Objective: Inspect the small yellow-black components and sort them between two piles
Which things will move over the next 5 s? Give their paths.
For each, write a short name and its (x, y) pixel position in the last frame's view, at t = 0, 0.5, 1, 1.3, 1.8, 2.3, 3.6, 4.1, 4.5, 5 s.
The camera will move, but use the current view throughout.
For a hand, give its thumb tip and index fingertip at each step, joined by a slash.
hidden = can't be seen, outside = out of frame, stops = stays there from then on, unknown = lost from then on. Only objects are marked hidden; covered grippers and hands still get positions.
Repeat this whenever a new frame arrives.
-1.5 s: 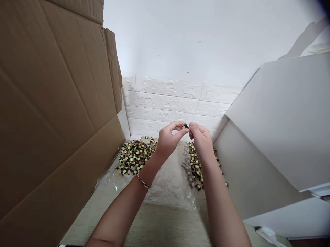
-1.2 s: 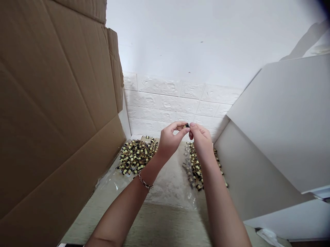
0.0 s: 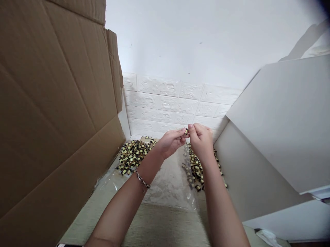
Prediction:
small yellow-black component: (187, 131) (187, 132) (192, 130) (189, 131) (189, 130) (187, 129) (182, 128) (183, 126) (185, 126) (164, 117)
left hand: (186, 129)/(190, 132) (186, 128)/(189, 134) (182, 131)/(181, 122) (192, 137)/(187, 127) (190, 134)/(189, 127) (189, 133)/(187, 127) (185, 129)/(183, 126) (184, 128)/(185, 124) (186, 127)/(187, 125) (163, 115)/(166, 116)
right hand: (190, 125)/(191, 136) (190, 125)/(192, 136) (198, 123)/(201, 139) (195, 124)/(197, 139) (194, 124)/(196, 139) (192, 124)/(193, 137) (188, 125)/(187, 135) (192, 123)/(192, 136) (190, 124)/(190, 136) (205, 122)/(200, 132)

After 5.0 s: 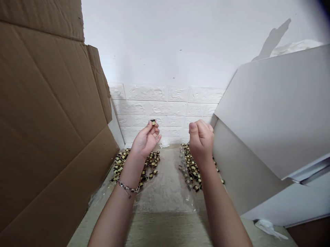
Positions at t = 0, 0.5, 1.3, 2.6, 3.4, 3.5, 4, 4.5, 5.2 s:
small yellow-black component: (153, 123) (171, 132) (173, 131) (175, 133) (174, 133) (174, 133) (174, 134) (176, 133) (180, 137)
left hand: (152, 121)/(156, 122) (168, 129)/(172, 131) (171, 130)/(177, 131) (175, 131)/(180, 130) (172, 130)/(176, 135) (172, 130)/(176, 135) (173, 130)/(181, 136) (173, 131)/(180, 134) (177, 134)/(183, 140)
right hand: (190, 124)/(188, 134) (174, 130)/(173, 128) (177, 131)/(173, 132) (181, 132)/(177, 132) (179, 136)/(179, 132) (179, 136)/(179, 132) (180, 134)/(177, 135) (183, 133)/(180, 132) (190, 133)/(189, 133)

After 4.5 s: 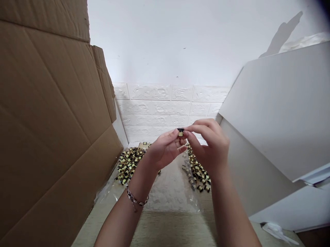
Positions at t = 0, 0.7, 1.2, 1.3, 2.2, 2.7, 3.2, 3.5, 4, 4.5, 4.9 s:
small yellow-black component: (180, 132) (185, 136) (188, 139) (188, 139) (183, 132) (182, 133) (182, 130) (183, 129) (183, 133) (182, 136) (182, 138)
left hand: (178, 130)/(185, 133) (182, 133)/(188, 139) (185, 135)/(191, 141) (186, 135)/(191, 141) (187, 136)/(186, 130) (186, 137)/(185, 130) (186, 134)/(187, 128) (184, 131)/(185, 127) (180, 130)/(185, 134) (180, 133)/(184, 137) (180, 135)/(184, 140)
right hand: (188, 132)/(185, 131) (196, 132)/(195, 133) (197, 129)/(197, 131) (197, 129)/(197, 131) (194, 131)/(193, 133) (191, 134)/(190, 136) (195, 130)/(194, 133) (193, 130)/(192, 132) (194, 130)/(193, 132) (192, 133)/(191, 137) (192, 134)/(191, 138)

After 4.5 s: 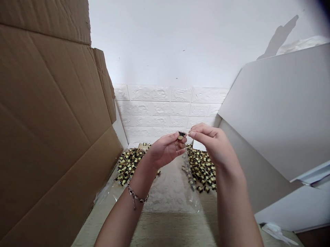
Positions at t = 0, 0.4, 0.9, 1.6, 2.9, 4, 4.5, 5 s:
small yellow-black component: (181, 137) (181, 139) (181, 139) (178, 137) (179, 135) (172, 140) (177, 132) (180, 131)
left hand: (180, 133)/(183, 137) (179, 136)/(184, 141) (179, 137)/(186, 141) (177, 134)/(181, 139) (176, 131)/(183, 137) (177, 140)/(174, 142) (179, 135)/(177, 130) (182, 135)/(180, 128)
right hand: (191, 134)/(191, 137) (191, 135)/(190, 138) (191, 137)/(189, 139) (188, 134)/(185, 138) (188, 128)/(187, 130) (176, 137)/(177, 142) (183, 131)/(182, 134) (190, 128)/(188, 132)

